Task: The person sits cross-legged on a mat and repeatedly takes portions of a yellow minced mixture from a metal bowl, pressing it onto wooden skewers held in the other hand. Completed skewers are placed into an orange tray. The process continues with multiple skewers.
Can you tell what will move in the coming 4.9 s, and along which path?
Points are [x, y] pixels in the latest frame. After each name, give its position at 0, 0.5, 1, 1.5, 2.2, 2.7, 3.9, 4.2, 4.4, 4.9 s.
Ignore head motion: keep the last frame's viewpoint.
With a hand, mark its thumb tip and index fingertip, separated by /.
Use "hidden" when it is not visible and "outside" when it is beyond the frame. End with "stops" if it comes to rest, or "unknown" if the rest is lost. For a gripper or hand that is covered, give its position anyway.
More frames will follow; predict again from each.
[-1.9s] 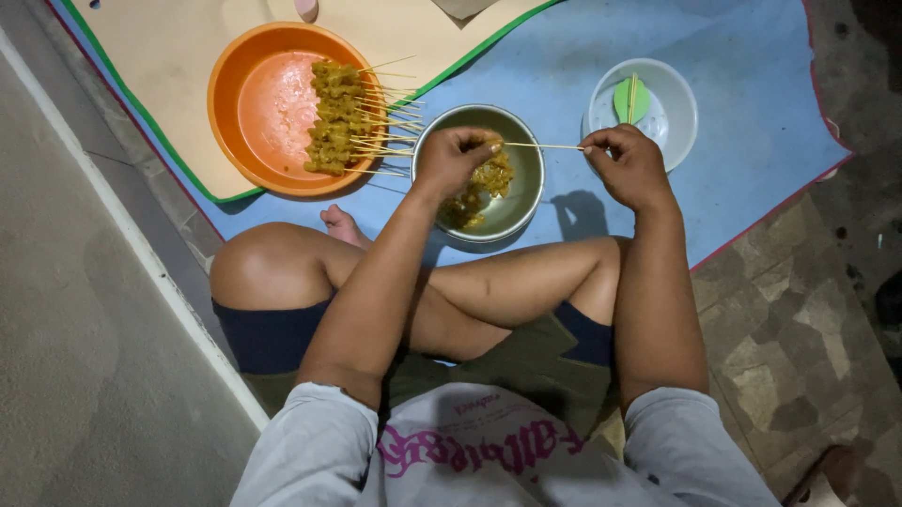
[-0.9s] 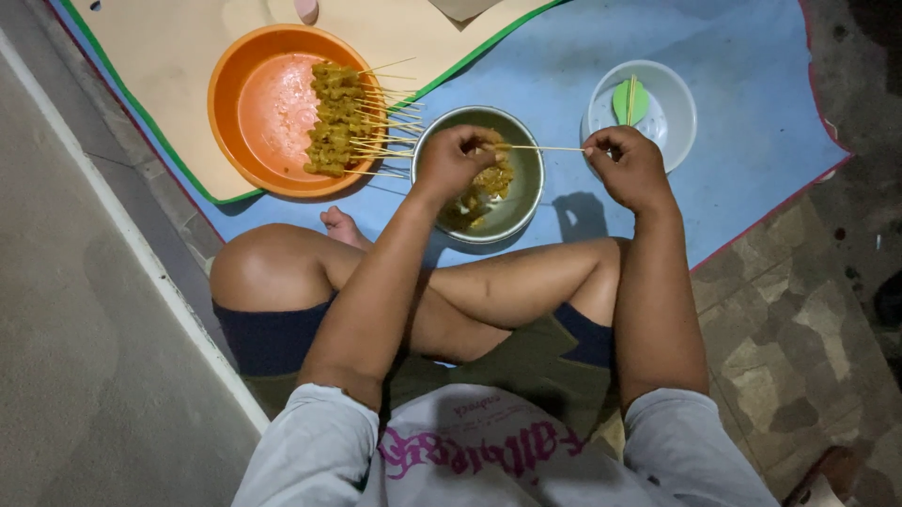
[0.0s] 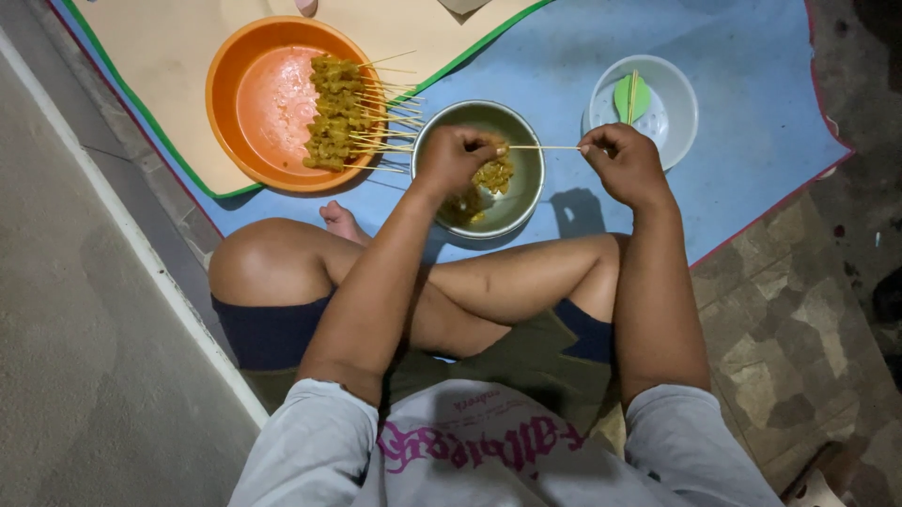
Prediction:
wooden skewer: [536, 146] [540, 140] [540, 144] [535, 153] [532, 134] [509, 127] [508, 127] [506, 123] [506, 122] [504, 130]
yellow marinated meat piece: [500, 148] [504, 139] [503, 144] [503, 155] [498, 128] [480, 114] [486, 117] [483, 109] [482, 108] [483, 117]
left hand: [501, 154]/[498, 147] [501, 152]/[494, 134] [499, 152]/[495, 151] [499, 162]/[497, 157] [507, 148]/[497, 114] [487, 119]/[488, 114] [501, 127]/[487, 151] [478, 111]/[481, 120] [479, 108]/[484, 110] [483, 118]/[483, 139]
right hand: [587, 148]/[582, 145] [593, 145]/[587, 143] [590, 148]/[586, 145] [584, 151]/[581, 149] [579, 146]/[573, 142] [552, 145]/[550, 142] [544, 142]/[539, 143] [542, 144]/[538, 141] [541, 145]/[537, 143] [535, 153]/[530, 149]

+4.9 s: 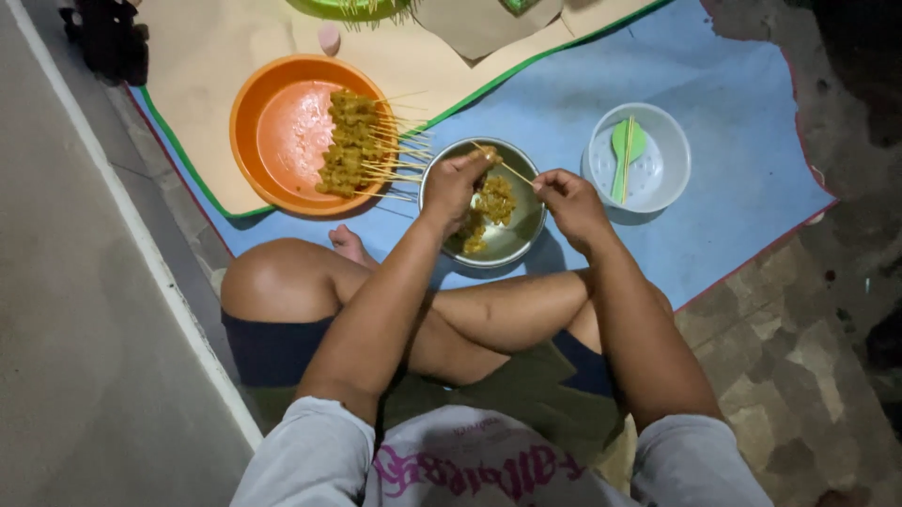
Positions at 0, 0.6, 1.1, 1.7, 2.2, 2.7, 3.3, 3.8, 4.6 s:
left hand: [489, 154]/[488, 174] [483, 164]/[484, 145] [493, 163]/[490, 166] [492, 161]/[492, 169] [495, 192]/[487, 172] [464, 224]/[458, 220] stops

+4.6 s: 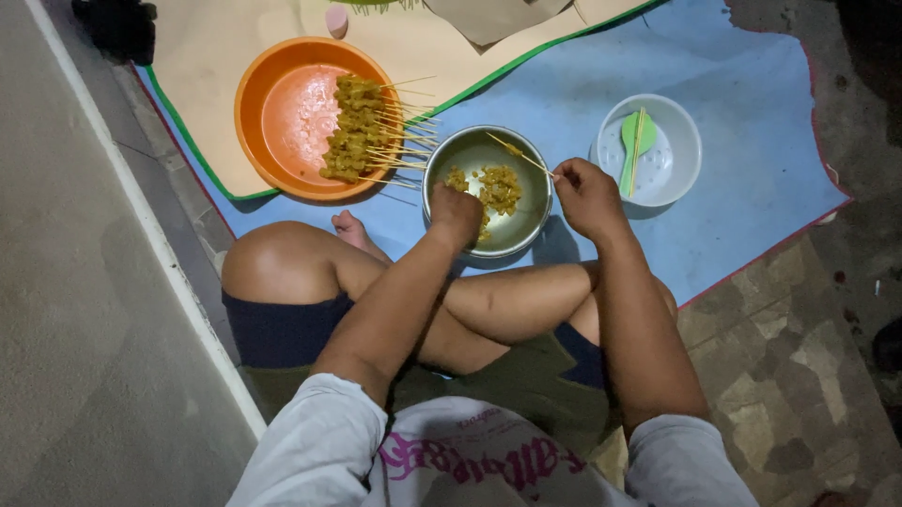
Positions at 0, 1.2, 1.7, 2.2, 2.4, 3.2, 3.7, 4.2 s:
wooden skewer: [523, 155] [526, 155] [534, 153] stops
yellow marinated meat piece: [512, 149] [516, 149] [521, 146] [527, 142] stops
left hand: [467, 213]/[465, 218] [469, 213]/[465, 215] [493, 194]/[484, 183] [486, 177]/[486, 164] [487, 174]/[486, 167] [493, 186]/[489, 172] [484, 207]/[477, 196] [475, 194]/[474, 186]

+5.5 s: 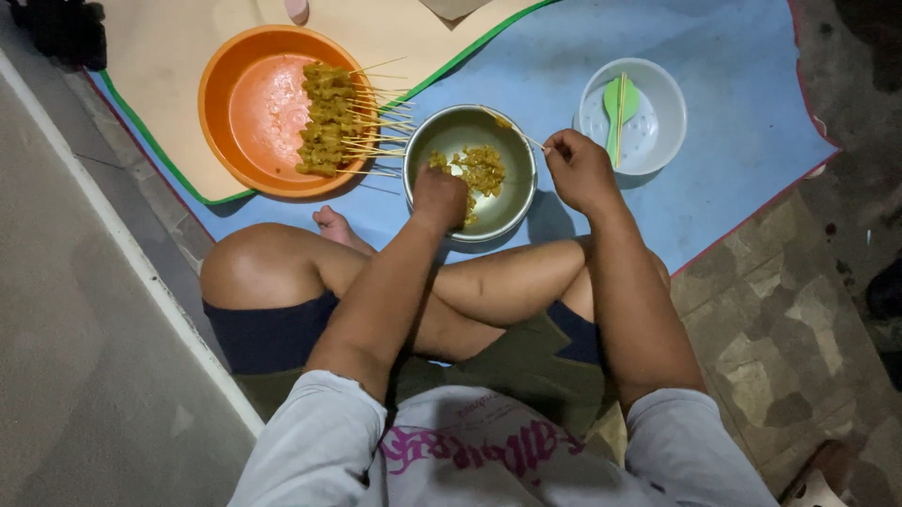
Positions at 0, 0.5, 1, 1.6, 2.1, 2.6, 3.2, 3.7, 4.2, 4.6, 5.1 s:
wooden skewer: [516, 130] [518, 130] [520, 125] [522, 127] [528, 123] [526, 133] [524, 143] [521, 150] [516, 154] [523, 161] [515, 164]
yellow marinated meat piece: [503, 121] [505, 121] [509, 117] [510, 118] [517, 115] [515, 127] [513, 140] [510, 147] [506, 153] [513, 159] [504, 164]
yellow marinated meat piece: hidden hidden [471, 164] [472, 163] [465, 158] [459, 137] [466, 143] [471, 147] [481, 157] [484, 164] [488, 168]
left hand: [455, 198]/[453, 196] [471, 194]/[463, 194] [485, 173]/[464, 175] [481, 175]/[474, 168] [471, 162]/[468, 153] [459, 144]/[467, 125] [473, 144]/[464, 135] [479, 153]/[467, 147] [483, 163]/[471, 156] [488, 171]/[469, 172] [492, 175]/[478, 172]
right hand: [551, 150]/[546, 151] [552, 149]/[547, 150] [556, 147]/[550, 148] [558, 149]/[552, 149] [563, 146]/[557, 147] [566, 149]/[559, 150] [568, 150]/[561, 150] [566, 153]/[558, 151] [562, 157]/[557, 153] [571, 160]/[562, 156] [560, 161]/[553, 161]

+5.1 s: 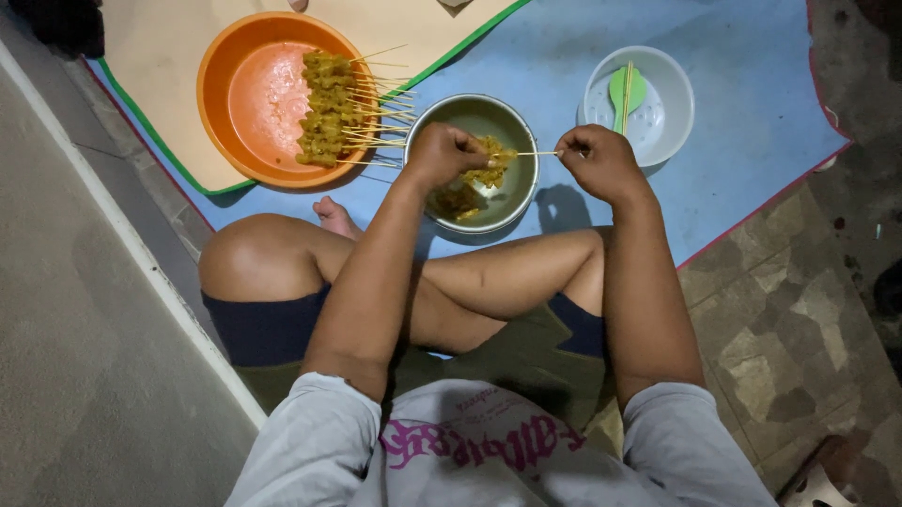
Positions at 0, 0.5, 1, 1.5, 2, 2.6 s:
wooden skewer: [519, 154] [511, 156] [516, 146] [518, 140] [530, 135] [526, 135]
yellow marinated meat piece: [507, 154] [503, 156] [508, 145] [510, 138] [519, 132] [517, 133]
yellow marinated meat piece: [492, 158] [490, 157] [494, 146] [496, 138] [508, 128] [506, 128]
left hand: [495, 164]/[481, 162] [494, 166]/[485, 159] [483, 158]/[484, 135] [472, 143]/[479, 126] [471, 168]/[469, 162] [469, 181]/[465, 175]

